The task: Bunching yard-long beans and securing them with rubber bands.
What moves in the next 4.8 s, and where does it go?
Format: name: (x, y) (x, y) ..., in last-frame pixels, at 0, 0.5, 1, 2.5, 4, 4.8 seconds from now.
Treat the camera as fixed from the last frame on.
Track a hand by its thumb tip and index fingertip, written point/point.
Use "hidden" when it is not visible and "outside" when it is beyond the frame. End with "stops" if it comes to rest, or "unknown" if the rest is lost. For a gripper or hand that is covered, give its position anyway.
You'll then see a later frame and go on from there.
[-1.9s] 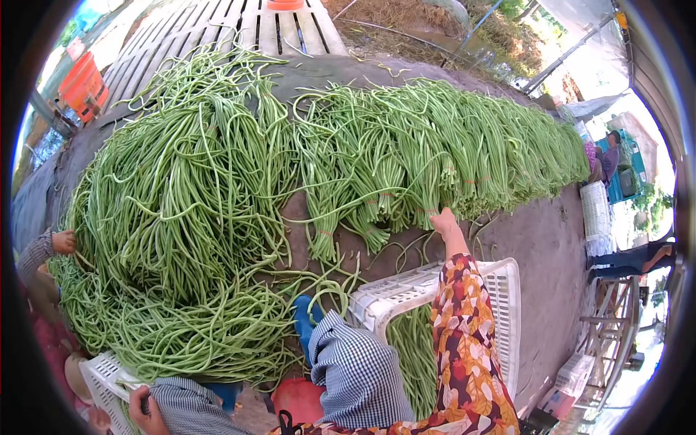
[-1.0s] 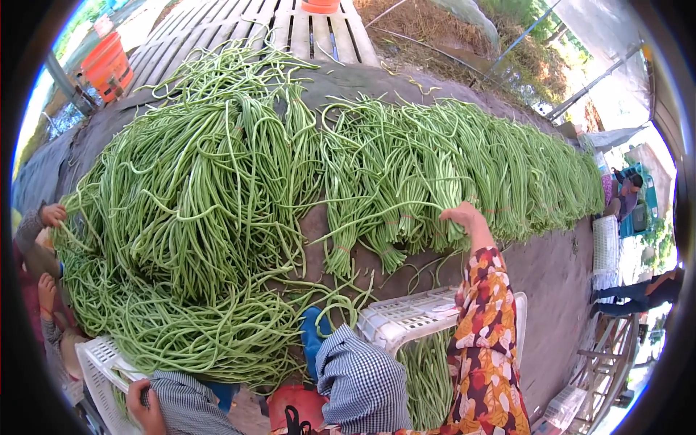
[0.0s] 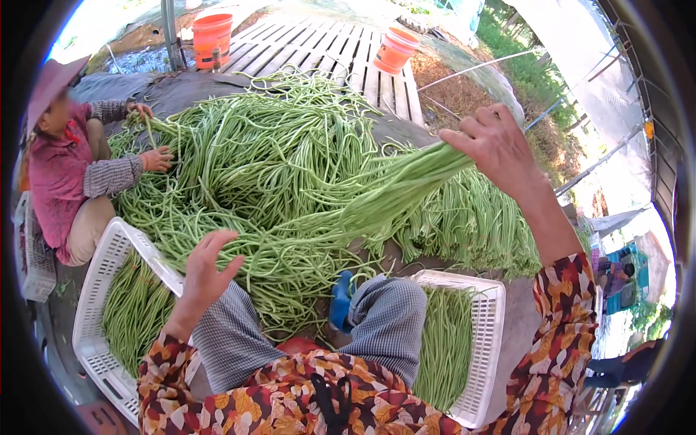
rubber-banded bunch of yard-long beans: (394, 191) (317, 232) (262, 261) (260, 242) (265, 259) (260, 260)
left hand: (240, 259)/(234, 236) (348, 251)/(345, 181) (262, 258)/(298, 245) (269, 227)/(276, 225) (283, 245)/(281, 222) (257, 239)/(274, 218)
right hand: (471, 150)/(452, 142) (354, 176)/(340, 177) (338, 176)/(327, 145) (272, 233)/(276, 236) (277, 221)/(282, 225) (275, 261)/(279, 264)

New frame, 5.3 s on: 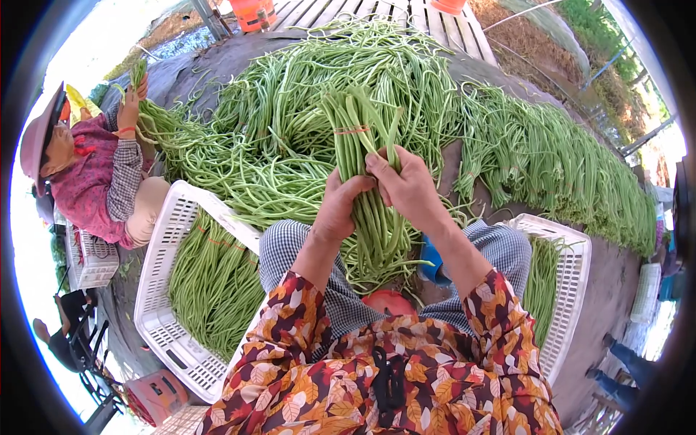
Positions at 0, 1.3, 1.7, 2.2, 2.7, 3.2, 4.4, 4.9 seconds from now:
rubber-banded bunch of yard-long beans: (368, 194) (351, 193) (351, 194) (339, 195) (346, 195) (341, 199) (163, 348) (258, 250)
small handful of loose yard-long beans: (391, 163) (382, 191) (369, 197) (487, 229) (392, 199) (370, 192) hidden hidden
left hand: (372, 180)/(380, 170) (340, 165)/(360, 150) (335, 158)/(359, 158) (314, 153)/(330, 149) (330, 164)/(350, 156) (323, 159)/(329, 153) unknown
right hand: (366, 167)/(369, 169) (365, 194)/(375, 190) (359, 197)/(365, 180) (499, 204)/(484, 211) (374, 203)/(380, 190) (353, 197)/(352, 187) (209, 243)/(209, 170) (300, 338)/(259, 267)

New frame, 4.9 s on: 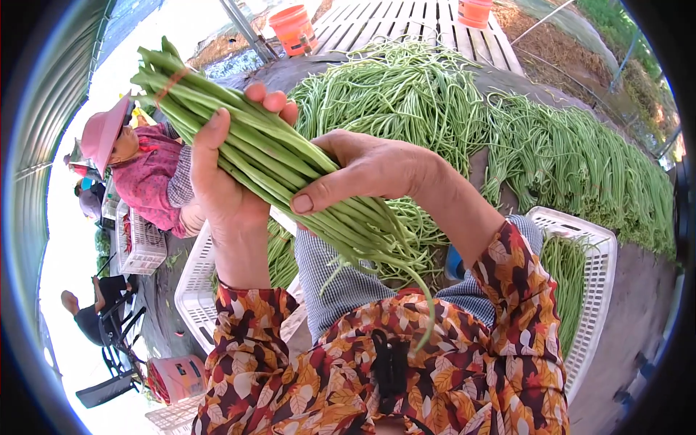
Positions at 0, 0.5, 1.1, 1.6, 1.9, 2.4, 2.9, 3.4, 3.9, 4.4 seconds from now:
rubber-banded bunch of yard-long beans: (285, 169) (275, 251) (257, 258) (261, 261) (277, 248) (276, 249) (253, 219) (260, 210) (266, 209) (281, 221)
few loose yard-long beans: hidden hidden hidden hidden hidden hidden (300, 242) (289, 242) (301, 191) (323, 209)
left hand: (206, 115)/(247, 90) (212, 227)/(220, 210) (212, 245)/(211, 224) (204, 229)/(216, 218) (239, 215)/(245, 208) (217, 218)/(220, 213) (217, 199)/(213, 182) (239, 184)/(211, 177) (248, 210)/(220, 159) (259, 208)/(253, 187)
right hand: (296, 206)/(287, 195) (334, 228)/(327, 225) (298, 269)/(300, 257) (250, 255)/(262, 244) (287, 249)/(296, 241) (315, 253)/(318, 244) (297, 259)/(292, 257) (271, 251)/(282, 234) (278, 207)/(288, 221) (308, 226)/(310, 216)

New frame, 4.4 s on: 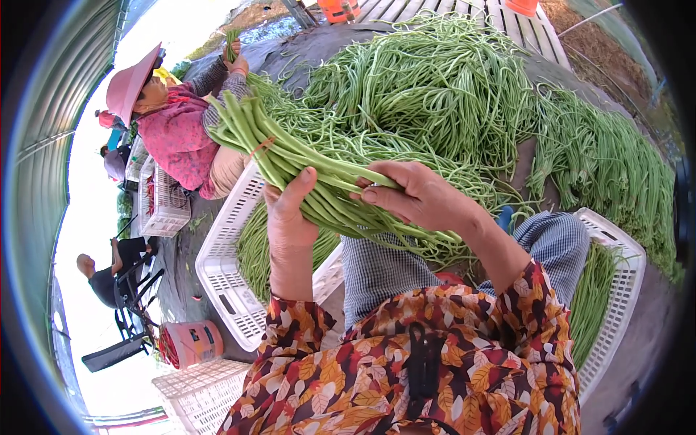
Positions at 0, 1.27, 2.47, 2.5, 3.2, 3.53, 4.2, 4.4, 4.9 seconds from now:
rubber-banded bunch of yard-long beans: (332, 190) (320, 196) (346, 206) (349, 208) (334, 221) (334, 221) (331, 224) (330, 219) (331, 217)
few loose yard-long beans: (383, 181) (567, 174) hidden hidden hidden hidden hidden hidden hidden
single yard-long bean: hidden hidden hidden hidden hidden hidden (451, 183) (378, 175) hidden
left hand: (307, 173)/(300, 148) (241, 165)/(260, 156) (286, 182)/(307, 149) (299, 180)/(310, 156) (317, 206)/(305, 179) (314, 210)/(306, 178) (293, 199)/(284, 179) (302, 198)/(287, 172) (305, 208)/(298, 175)
right hand: (364, 198)/(365, 187) (567, 119)/(555, 115) (388, 259)/(368, 217) (387, 259)/(368, 220) (335, 214)/(340, 198) (349, 210)/(355, 198) (444, 192)/(452, 199) (359, 207)/(374, 199) (358, 224)/(367, 214)

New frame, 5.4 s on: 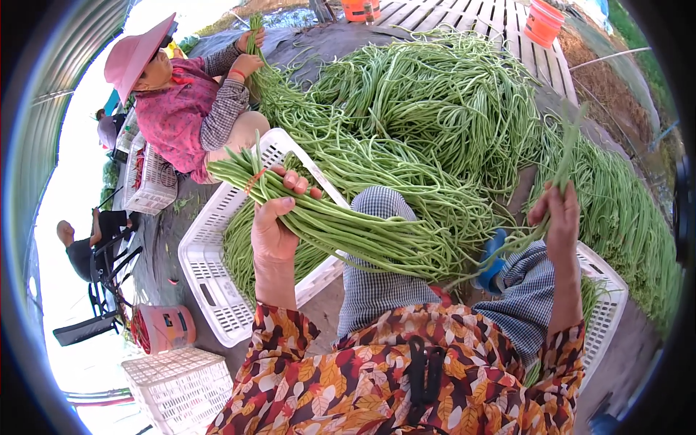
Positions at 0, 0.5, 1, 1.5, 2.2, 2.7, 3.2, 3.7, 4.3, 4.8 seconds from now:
rubber-banded bunch of yard-long beans: (339, 228) (346, 232) (349, 233) (362, 233) (365, 235) (364, 222) (364, 212) (401, 198) (338, 218) (321, 225)
left hand: (292, 204)/(280, 173) (319, 215)/(308, 176) (342, 216)/(328, 171) (365, 217)/(353, 173) (344, 201)/(352, 178) (342, 179)/(359, 164) (334, 163)/(345, 148) (350, 138)/(355, 130) (253, 185)/(262, 177) (262, 199)/(258, 185)
right hand: (555, 186)/(546, 187) (368, 154)/(378, 126) (305, 180)/(312, 166) (310, 94)/(330, 86) (434, 86)/(441, 94) (382, 214)/(387, 198) (388, 210)/(393, 193) (449, 231)/(431, 198) (443, 208)/(440, 189) (371, 234)/(373, 221)

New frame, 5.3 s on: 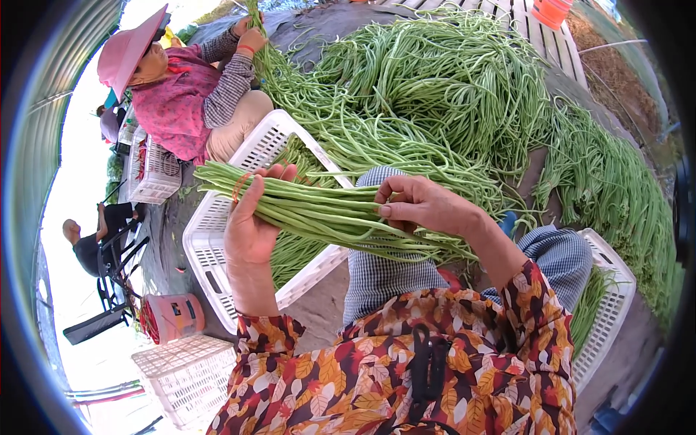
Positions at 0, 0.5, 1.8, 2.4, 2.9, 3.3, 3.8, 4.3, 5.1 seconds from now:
rubber-banded bunch of yard-long beans: (332, 214) (333, 212) (333, 209) (322, 207) (325, 208) (315, 205) (340, 204) (342, 201) (355, 203)
left hand: (255, 180)/(261, 171) (253, 182)/(259, 177) (251, 177)/(259, 168) (252, 180)/(254, 169) (255, 181)/(257, 172) (274, 179)/(270, 173) (303, 170)/(299, 164) (324, 196)/(326, 167) (314, 193)/(314, 159)
right hand: (384, 210)/(384, 208) (402, 192)/(402, 186) (415, 237)/(416, 224) (358, 228)/(361, 217) (408, 236)/(408, 236) (321, 221)/(333, 216) (362, 225)/(374, 220) (345, 200)/(337, 189) (630, 152)/(613, 136)

